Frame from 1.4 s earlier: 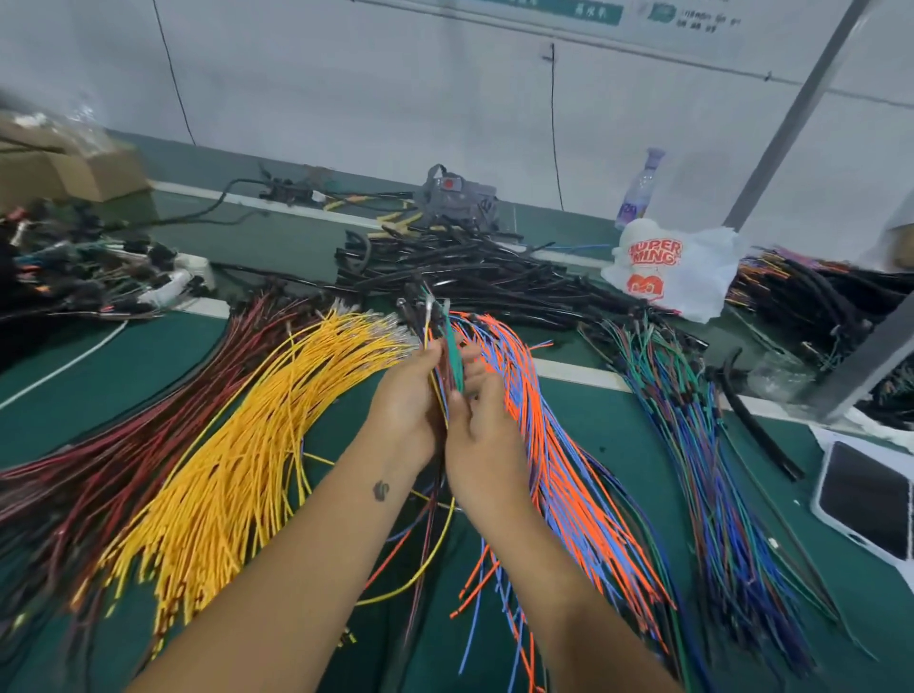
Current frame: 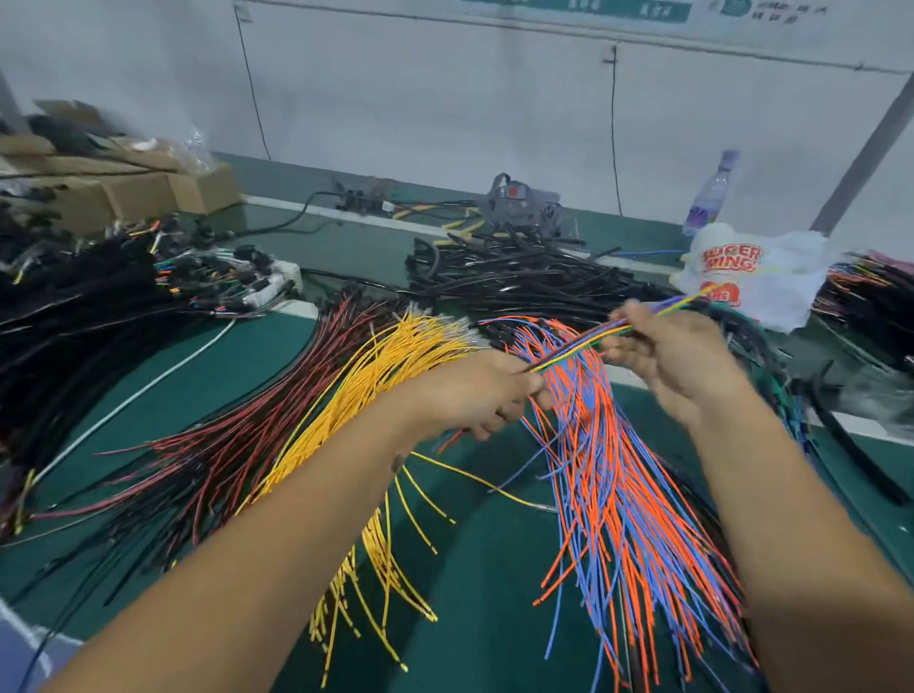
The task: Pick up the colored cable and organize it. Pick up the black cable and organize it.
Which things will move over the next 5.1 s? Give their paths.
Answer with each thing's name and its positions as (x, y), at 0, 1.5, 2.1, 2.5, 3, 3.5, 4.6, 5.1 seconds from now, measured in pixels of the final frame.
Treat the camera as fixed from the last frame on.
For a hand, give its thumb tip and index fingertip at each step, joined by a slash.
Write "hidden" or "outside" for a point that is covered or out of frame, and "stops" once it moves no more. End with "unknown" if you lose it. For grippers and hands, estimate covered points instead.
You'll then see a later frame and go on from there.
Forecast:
multicolored wire bundle: (586, 340) (636, 431) (637, 435) (653, 458) (595, 451) (599, 453) (639, 453) (641, 460)
black cable sleeve: hidden hidden hidden hidden hidden (542, 295) (458, 307) (456, 277)
left hand: (539, 377)/(546, 406) (494, 394)/(494, 413) (459, 317)/(507, 335) (507, 310)/(532, 331) (516, 307)/(518, 296) (508, 294)/(493, 301) (458, 349)/(476, 369) (506, 374)/(468, 379)
right hand: (622, 303)/(616, 315) (500, 393)/(508, 408) (509, 391)/(523, 406) (527, 389)/(535, 401) (516, 390)/(530, 400) (518, 391)/(533, 401) (538, 379)/(541, 383) (530, 381)/(526, 384)

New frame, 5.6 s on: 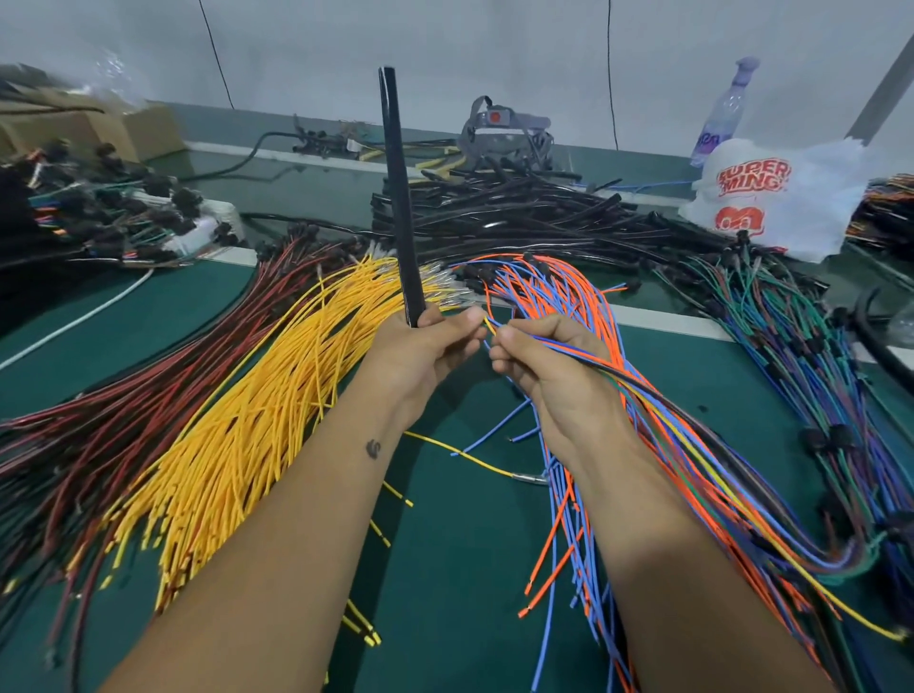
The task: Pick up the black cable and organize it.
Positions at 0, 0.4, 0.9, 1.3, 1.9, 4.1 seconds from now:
multicolored wire bundle: (650, 400) (651, 403) (669, 418) (669, 413) (661, 412) (614, 337)
black cable sleeve: (400, 207) (407, 192) (393, 262) (362, 301) (369, 310) (294, 326)
left hand: (477, 314)/(427, 321) (479, 327)/(427, 325) (414, 299)/(434, 315) (441, 302)/(466, 304) (477, 314)/(481, 310) (450, 306)/(434, 302)
right hand: (499, 335)/(505, 333) (506, 327)/(513, 331) (513, 326)/(524, 330) (508, 326)/(515, 329) (509, 322)/(518, 323) (589, 293)/(559, 317)

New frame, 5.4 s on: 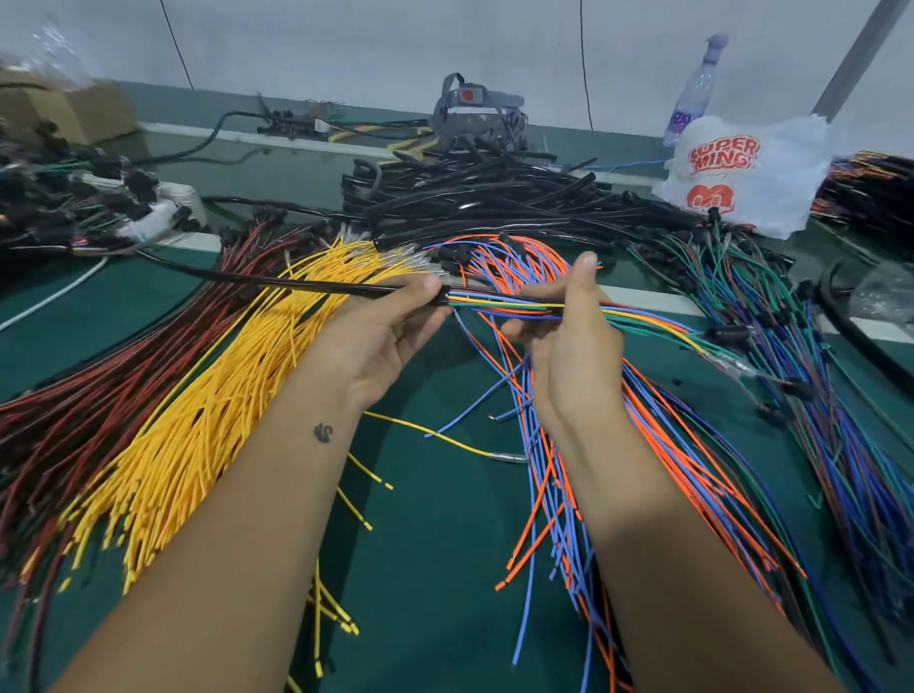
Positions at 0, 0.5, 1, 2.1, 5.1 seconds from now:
multicolored wire bundle: (536, 307) (527, 311) (517, 309) (499, 296) (526, 328)
black cable sleeve: (293, 284) (296, 286) (321, 294) (304, 313) (354, 320)
left hand: (436, 278)/(429, 281) (490, 301)/(485, 296) (468, 297)/(466, 293) (457, 294)/(445, 279) (510, 325)/(505, 318)
right hand: (572, 261)/(531, 288) (539, 263)/(514, 281) (528, 257)/(520, 304) (595, 253)/(571, 301) (559, 265)/(538, 289)

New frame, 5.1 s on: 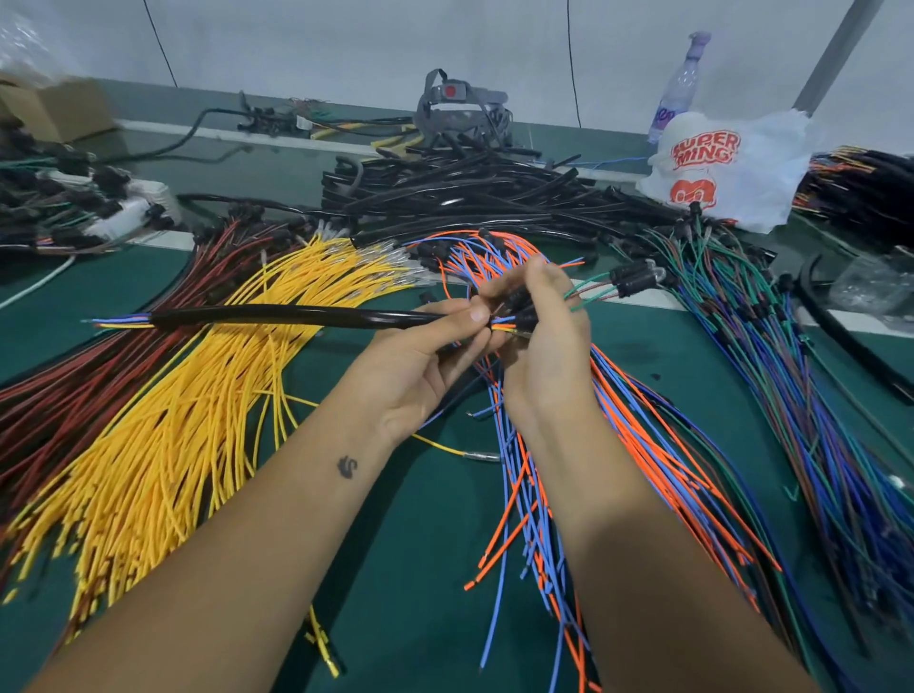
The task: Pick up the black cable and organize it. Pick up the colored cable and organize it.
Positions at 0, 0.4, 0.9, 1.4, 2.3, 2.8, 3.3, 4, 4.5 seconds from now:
multicolored wire bundle: (500, 323) (477, 309) (479, 305) (452, 299) outside hidden hidden hidden hidden
black cable sleeve: (321, 316) (305, 304) (304, 302) (294, 292) outside hidden hidden hidden hidden
second multicolored wire bundle: hidden hidden hidden hidden hidden hidden (152, 329) (199, 308) (504, 400)
left hand: (483, 320)/(477, 313) (452, 297)/(457, 299) (459, 289)/(473, 290) (436, 282)/(436, 345) outside (32, 251)/(36, 239) (145, 290)/(139, 302) (249, 244)/(259, 256) (343, 299)/(358, 304)
right hand: (533, 258)/(511, 283) (499, 291)/(493, 288) (524, 276)/(496, 287) (454, 289)/(445, 315) (254, 428)/(264, 415) (295, 392)/(301, 399) (322, 378)/(323, 394) (392, 304)/(370, 301) (523, 300)/(487, 299)

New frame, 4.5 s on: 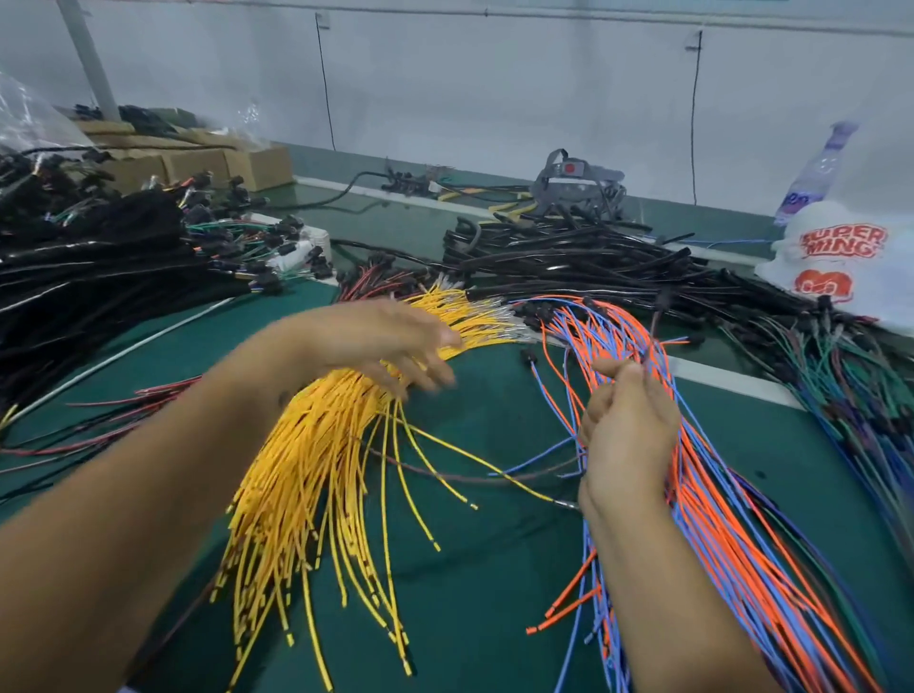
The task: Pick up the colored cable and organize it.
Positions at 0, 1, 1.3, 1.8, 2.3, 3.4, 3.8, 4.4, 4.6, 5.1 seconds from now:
second multicolored wire bundle: (593, 464) (552, 502) (540, 499) (481, 474) (467, 472) (457, 451) (471, 405) (556, 487) (549, 497) (550, 507)
left hand: (461, 346)/(470, 352) (546, 413)/(546, 437) (524, 339)/(554, 346) (535, 355)/(556, 362) (506, 332)/(524, 344) (501, 325)/(510, 337) (515, 264)/(524, 279) (591, 372)/(609, 401) (586, 373)/(605, 402) (583, 373)/(602, 403)
right hand: (624, 372)/(590, 366) (588, 363)/(560, 360) (517, 378)/(509, 411) (538, 353)/(523, 346) (581, 330)/(566, 332) (493, 378)/(490, 398) (769, 403)/(776, 415) (908, 425)/(903, 416) outside (784, 452)/(795, 459)

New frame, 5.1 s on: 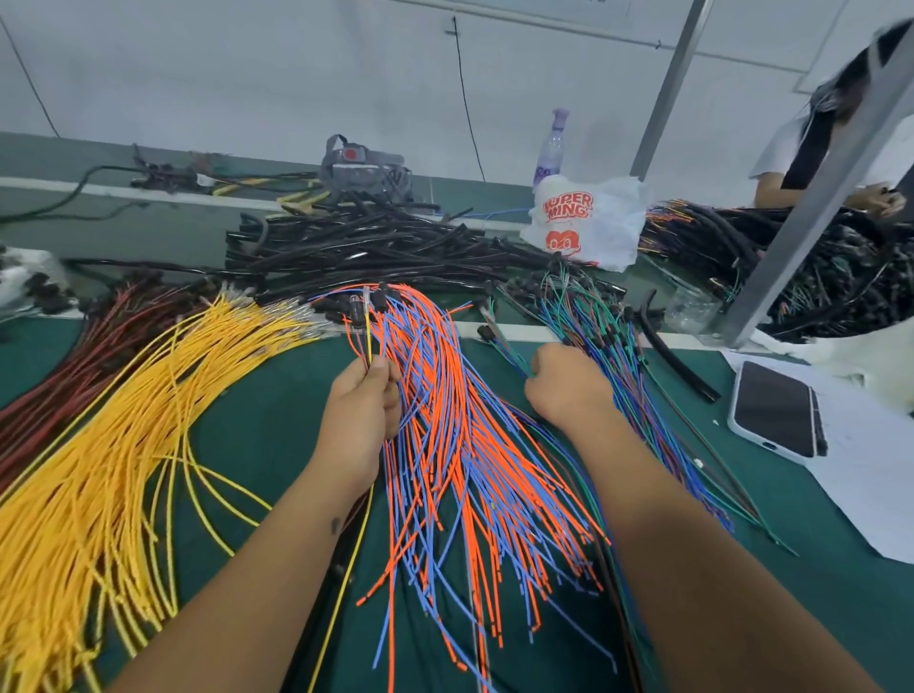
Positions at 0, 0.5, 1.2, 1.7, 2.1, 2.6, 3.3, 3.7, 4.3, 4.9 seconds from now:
second multicolored wire bundle: (368, 486) (369, 480) (371, 482) (371, 482) (370, 465) (319, 456) (389, 298) (493, 324) (545, 292) (506, 358)
left hand: (376, 358)/(394, 381) (374, 356)/(394, 381) (375, 357)/(394, 379) (374, 346)/(400, 365) (349, 327)/(388, 324) (300, 294)/(308, 305) (371, 323)/(391, 364) (394, 370)/(385, 399) (303, 247)/(348, 245) (328, 386)/(340, 384)
right hand: (540, 380)/(545, 383) (600, 291)/(588, 300) (551, 393)/(579, 401) (544, 290)/(536, 293) (375, 369)/(385, 379) (304, 405)/(331, 413) (405, 248)/(408, 273) (404, 313)/(408, 352) (470, 277)/(469, 317) (362, 356)/(370, 373)

